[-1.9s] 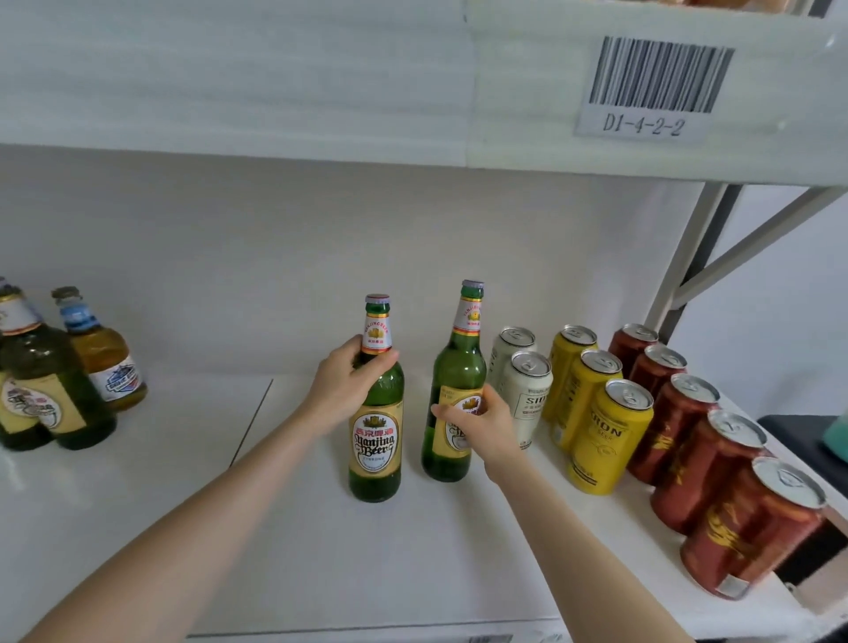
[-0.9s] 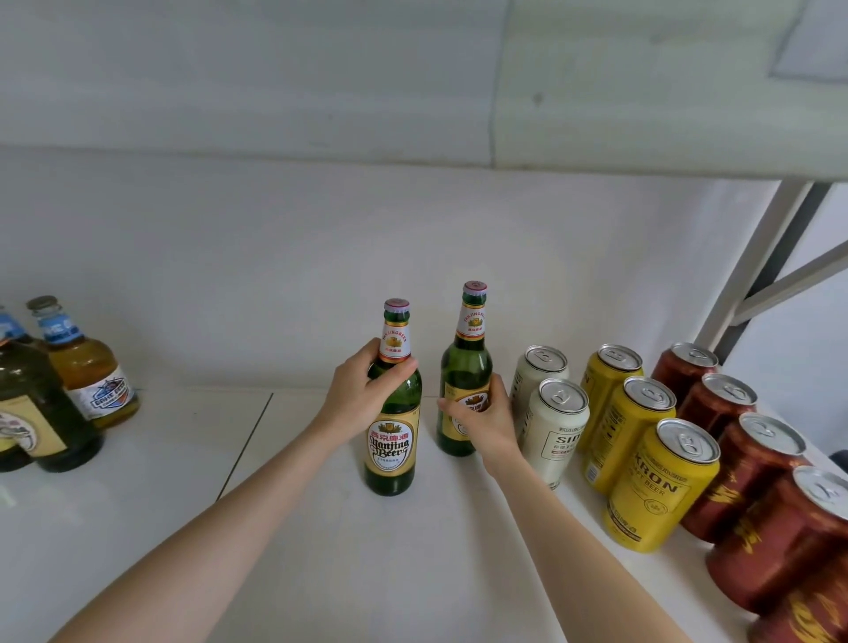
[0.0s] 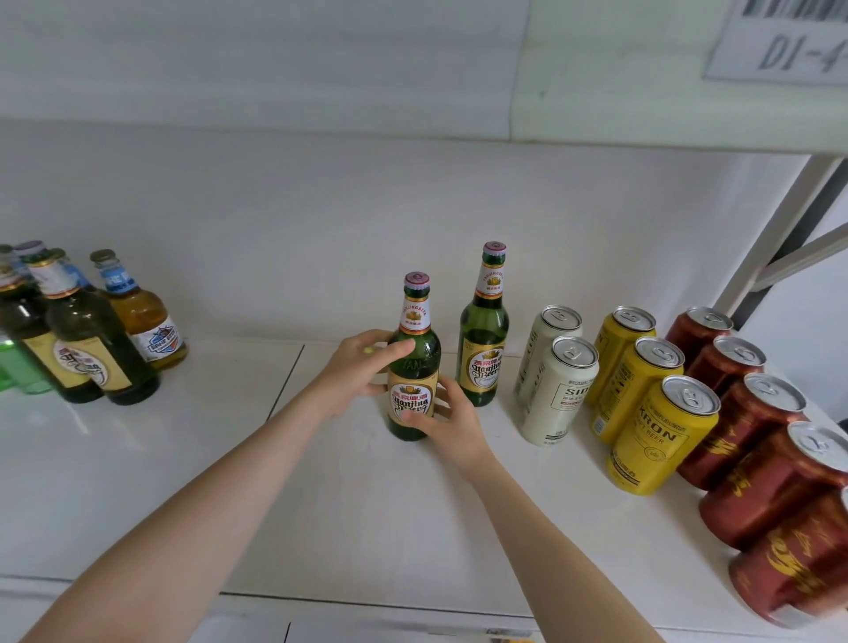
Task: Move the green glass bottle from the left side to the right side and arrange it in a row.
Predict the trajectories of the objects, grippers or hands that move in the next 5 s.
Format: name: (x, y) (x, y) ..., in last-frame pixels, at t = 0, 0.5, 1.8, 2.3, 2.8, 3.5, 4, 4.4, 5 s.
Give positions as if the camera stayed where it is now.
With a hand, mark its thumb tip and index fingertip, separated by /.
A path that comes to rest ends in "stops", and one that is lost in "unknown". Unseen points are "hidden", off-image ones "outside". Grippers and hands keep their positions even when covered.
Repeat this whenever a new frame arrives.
green glass beer bottle: (413, 369) (454, 392) (486, 369) stops
left hand: (412, 340)/(411, 336) (456, 366)/(450, 362) (493, 346)/(474, 353) (480, 344)/(473, 347) (410, 430)/(401, 384) (280, 601)/(278, 514) (75, 586)/(93, 496) (2, 485)/(14, 422) (3, 333)/outside
right hand: (400, 413)/(425, 376) (439, 436)/(461, 398) (474, 412)/(495, 381) (474, 414)/(502, 388) (481, 470)/(519, 419) (363, 625)/(406, 539) (162, 617)/(216, 535) (95, 508)/(145, 444) (92, 381)/(144, 339)

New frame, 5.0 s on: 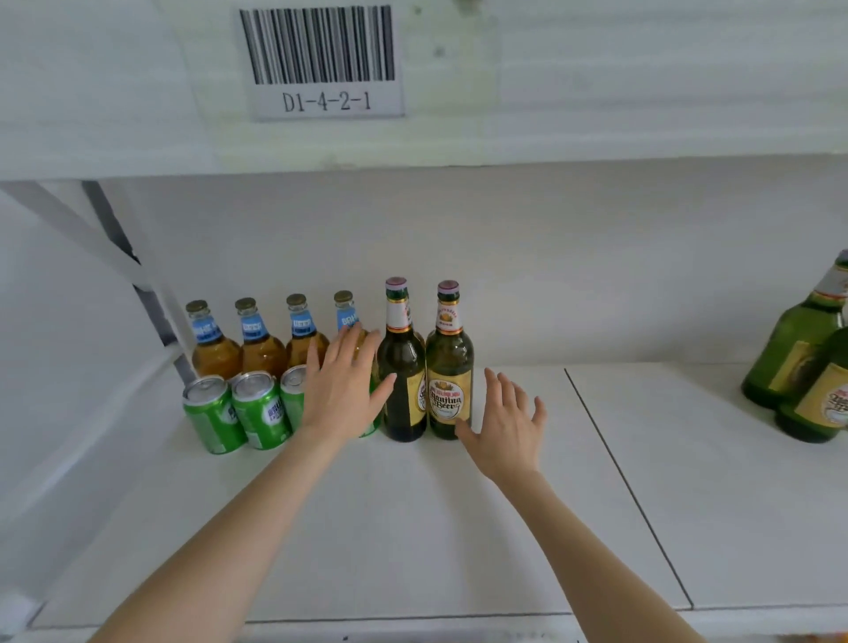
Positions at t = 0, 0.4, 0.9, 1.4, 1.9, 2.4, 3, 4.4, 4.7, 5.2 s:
green glass beer bottle: (449, 371) (448, 369) (470, 383) (504, 410) (575, 443) (788, 539) outside outside outside outside
green glass beer bottle: (401, 371) (403, 371) (399, 378) (400, 416) (444, 438) (592, 519) (751, 466) outside outside outside
left hand: (391, 372)/(371, 334) (417, 336)/(412, 325) (412, 335)/(405, 324) (408, 350)/(407, 345) (458, 365)/(455, 357) (624, 434)/(606, 433) (801, 395)/(776, 398) outside outside outside
right hand: (457, 413)/(490, 369) (426, 385)/(454, 359) (448, 395)/(469, 369) (488, 411)/(503, 396) (551, 444)/(564, 424) (735, 534)/(738, 499) outside outside outside outside

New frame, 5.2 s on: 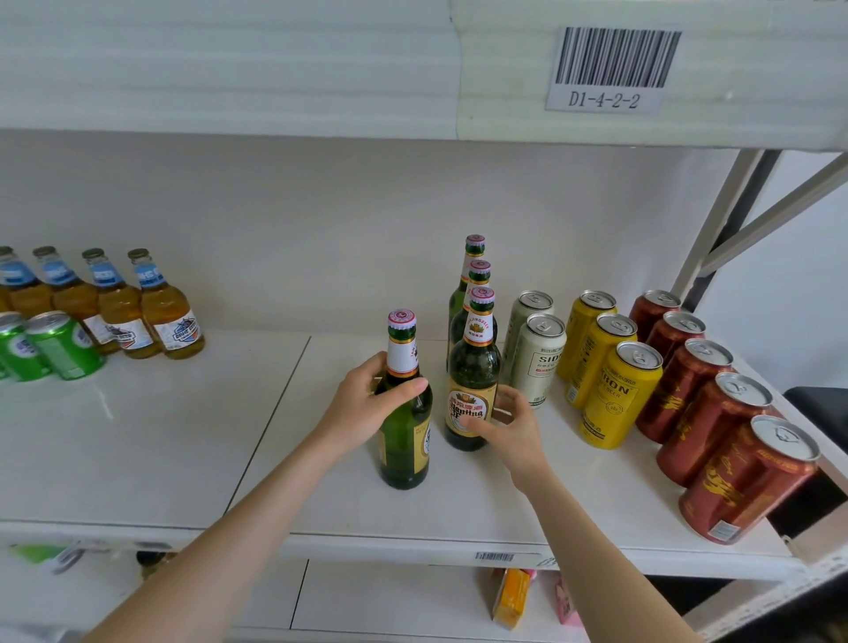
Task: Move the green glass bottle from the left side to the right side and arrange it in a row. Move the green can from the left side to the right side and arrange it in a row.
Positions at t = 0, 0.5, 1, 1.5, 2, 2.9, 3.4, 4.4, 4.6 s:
green glass beer bottle: (403, 411) (408, 411) (445, 436) (470, 427) (477, 417) (480, 427) stops
left hand: (425, 379)/(418, 367) (401, 390)/(403, 396) (442, 416)/(437, 415) (474, 408)/(448, 423) (481, 401)/(457, 413) (427, 443)/(409, 414) (351, 516)/(342, 468) (49, 506)/(60, 444) (19, 484)/(32, 428)
right hand: (459, 419)/(490, 388) (407, 468)/(431, 433) (436, 479)/(456, 448) (464, 469)/(483, 441) (471, 456)/(490, 433) (466, 487)/(511, 447) (411, 528)/(459, 470) (116, 491)/(165, 431) (85, 467)/(138, 412)

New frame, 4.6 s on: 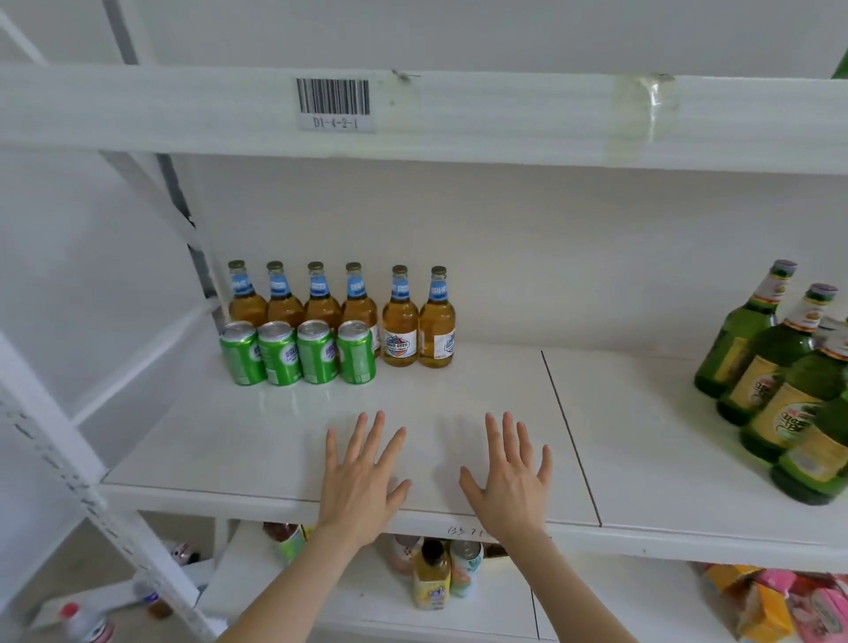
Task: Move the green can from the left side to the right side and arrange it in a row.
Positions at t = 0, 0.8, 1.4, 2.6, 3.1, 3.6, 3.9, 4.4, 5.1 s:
green can: (356, 351) (356, 351) (352, 350) (326, 399) (321, 436) (461, 487) (548, 479) (676, 427) (699, 373)
green can: (317, 351) (317, 351) (318, 353) (264, 402) (259, 435) (368, 474) (451, 466) (575, 420) (626, 390)
left hand: (409, 474)/(400, 423) (298, 377)/(296, 334) (323, 348)/(312, 313) (265, 398)/(253, 366) (260, 427)/(249, 393) (382, 465)/(356, 426) (474, 460)/(445, 419) (606, 416)/(577, 381) (659, 393)/(627, 358)
right hand: (462, 460)/(494, 412) (342, 382)/(376, 344) (339, 357)/(376, 327) (314, 402)/(353, 376) (309, 438)/(356, 405) (440, 489)/(483, 445) (525, 480)/(561, 440) (643, 432)/(674, 401) (664, 379)/(690, 356)

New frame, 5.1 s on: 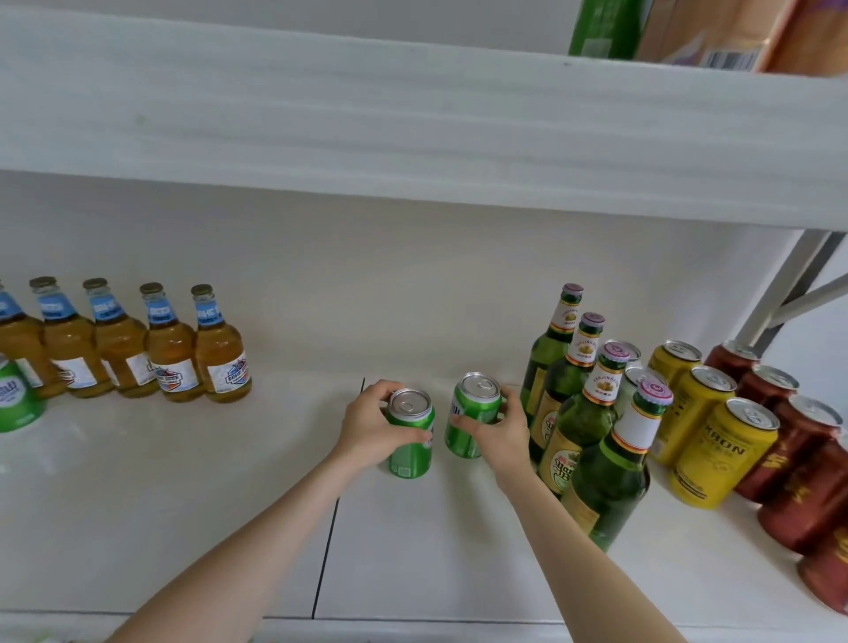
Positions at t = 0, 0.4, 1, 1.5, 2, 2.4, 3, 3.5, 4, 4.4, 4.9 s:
green can: (473, 415) (485, 397) (484, 392) stops
green can: (409, 432) (423, 408) (430, 407) (429, 408) (435, 413) (476, 442) (493, 438) (490, 423) stops
left hand: (429, 439)/(406, 395) (440, 416)/(423, 376) (449, 415)/(431, 376) (445, 412)/(429, 376) (437, 404)/(427, 396) (480, 433)/(467, 423) (499, 426)/(488, 419) (497, 411)/(481, 408) (491, 411)/(477, 406) (440, 436)/(429, 412) (381, 543)/(376, 487)
right hand: (450, 419)/(487, 390) (464, 396)/(506, 375) (463, 394)/(499, 372) (465, 430)/(493, 415) (431, 446)/(448, 416) (466, 471)/(486, 446) (480, 458)/(504, 440) (479, 440)/(504, 421) (479, 440)/(503, 424) (473, 466)/(519, 430) (438, 531)/(469, 465)

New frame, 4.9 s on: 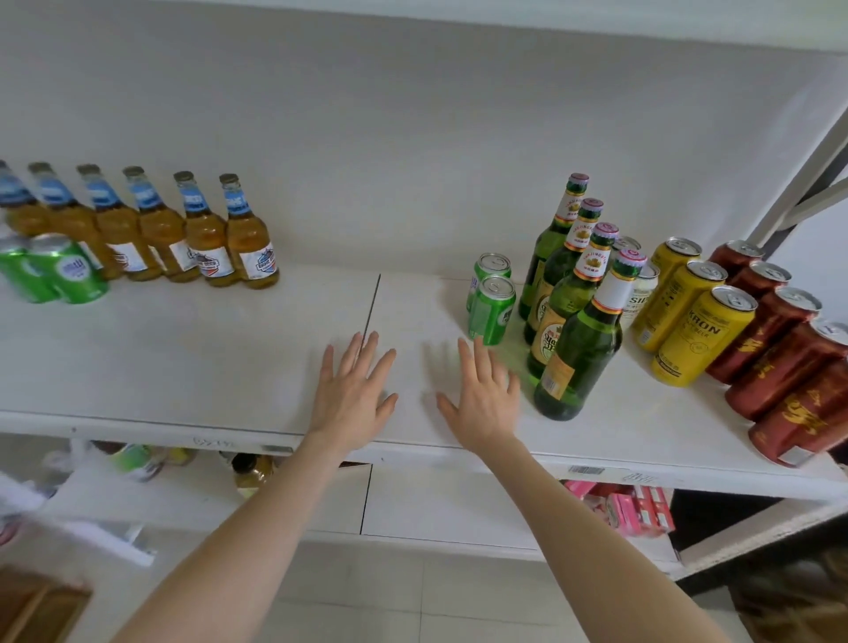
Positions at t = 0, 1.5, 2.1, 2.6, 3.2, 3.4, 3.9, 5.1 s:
green can: (68, 268) (68, 268) (68, 268) (67, 270) (49, 279) (30, 290) outside (146, 423)
green can: (24, 269) (24, 269) (24, 269) (22, 268) outside outside outside (51, 415)
left hand: (390, 396)/(386, 355) (62, 335)/(61, 289) outside (31, 273)/(32, 247) outside/(2, 254) outside outside (59, 379)/(84, 381)
right hand: (438, 389)/(467, 338) (123, 346)/(159, 302) (29, 297)/(71, 259) (59, 282)/(101, 259) (41, 279)/(82, 264) (34, 284)/(59, 278) outside/(16, 328) (153, 403)/(178, 408)

